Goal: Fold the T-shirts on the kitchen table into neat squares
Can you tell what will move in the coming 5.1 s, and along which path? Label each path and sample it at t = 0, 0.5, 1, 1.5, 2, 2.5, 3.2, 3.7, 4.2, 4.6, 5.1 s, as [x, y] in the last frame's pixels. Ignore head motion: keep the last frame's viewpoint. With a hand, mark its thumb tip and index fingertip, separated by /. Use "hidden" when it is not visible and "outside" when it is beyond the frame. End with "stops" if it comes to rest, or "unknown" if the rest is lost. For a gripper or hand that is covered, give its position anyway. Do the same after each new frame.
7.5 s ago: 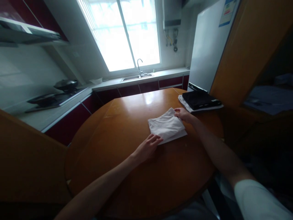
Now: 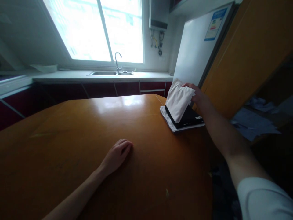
white T-shirt: [179, 100] [184, 108] [185, 110] [182, 111] [185, 115] [185, 115] [185, 115] [185, 115] [185, 115] [185, 115] [187, 111]
left hand: [131, 145]/[132, 148] [132, 146]/[133, 148] [132, 146]/[133, 148] [132, 146]/[133, 148] [131, 147]/[134, 148] [109, 142]/[109, 134] [117, 158]/[116, 145] [116, 158]/[116, 146] [115, 154]/[116, 143] stops
right hand: [183, 84]/[181, 90] [192, 99]/[191, 102] [192, 105]/[192, 104] [182, 104]/[186, 100] [182, 104]/[184, 101] [128, 134]/[130, 126] [117, 154]/[121, 142] [117, 155]/[121, 142] [115, 153]/[120, 141] [126, 137]/[127, 131] [180, 120]/[179, 117]

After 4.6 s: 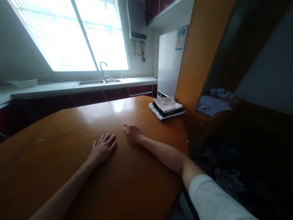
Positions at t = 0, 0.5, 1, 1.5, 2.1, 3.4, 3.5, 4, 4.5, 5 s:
white T-shirt: [168, 104] [167, 103] [156, 112] [127, 140] [127, 141] [117, 148] [111, 141] [91, 148] [69, 133] outside
left hand: [115, 142]/[114, 135] [115, 142]/[115, 135] [114, 141]/[114, 135] [114, 141]/[117, 139] [113, 143]/[116, 139] [102, 135]/[102, 131] [83, 130]/[80, 125] [39, 139]/[36, 142] [33, 82]/[31, 87] outside
right hand: [124, 129]/[124, 125] [164, 111]/[164, 109] [143, 118]/[142, 120] [137, 129]/[137, 129] [136, 130]/[135, 131] [127, 137]/[128, 138] [134, 128]/[134, 129] [137, 124]/[138, 128] [130, 137]/[133, 141] [130, 138]/[132, 142]

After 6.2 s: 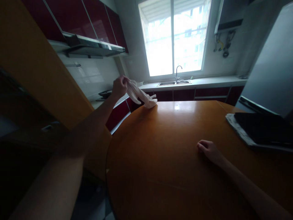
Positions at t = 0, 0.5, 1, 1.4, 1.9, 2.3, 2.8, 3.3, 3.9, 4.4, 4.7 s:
white T-shirt: [141, 96] [144, 119] [139, 124] stops
black printed T-shirt: [262, 128] [262, 128] [271, 125] [261, 132] [164, 174] [165, 175] [162, 162] [158, 163] [190, 146] [202, 156] [177, 132]
left hand: [129, 85]/[131, 86] [147, 125]/[146, 123] unknown
right hand: [197, 144]/[198, 149] [204, 140]/[203, 141] [255, 132]/[262, 127] [231, 130]/[229, 129] [188, 154]/[185, 149] [185, 155]/[184, 157] [182, 161]/[181, 156] [176, 160]/[175, 156] [217, 133]/[216, 131] [180, 167]/[180, 167] [200, 142]/[195, 143]

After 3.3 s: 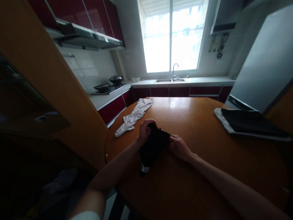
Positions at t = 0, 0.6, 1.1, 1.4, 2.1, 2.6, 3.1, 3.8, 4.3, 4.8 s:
black printed T-shirt: [153, 145] [182, 132] [191, 138] [171, 120] [152, 81] [145, 82] [138, 84] [135, 116] [138, 114] [138, 114]
plain black T-shirt: [250, 123] [250, 123] [250, 123] [250, 123] [250, 123] [250, 123] [250, 123] [250, 123] [251, 118] [168, 147]
left hand: [151, 127]/[155, 123] [157, 123]/[159, 122] [167, 141]/[174, 137] [161, 108]/[160, 109] [137, 40]/[143, 50] unknown
right hand: [169, 145]/[168, 141] [204, 121]/[203, 120] [172, 146]/[172, 147] [188, 127]/[185, 129] [191, 125]/[187, 130] [190, 126]/[187, 131] [189, 127]/[187, 132] [210, 122]/[208, 122] [231, 120]/[232, 120] [181, 138]/[181, 135]

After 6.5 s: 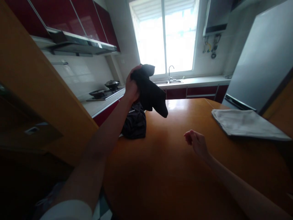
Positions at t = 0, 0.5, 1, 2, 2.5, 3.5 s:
plain black T-shirt: [149, 90] [138, 87] [130, 84] [131, 119] stops
white and gray T-shirt: [244, 123] [244, 123] [244, 123] [244, 123] [249, 121] [224, 127]
right hand: [191, 130]/[185, 137] [189, 130]/[185, 137] [188, 131]/[185, 138] [184, 134]/[182, 141] [220, 124]/[222, 120] [186, 135]/[184, 137]

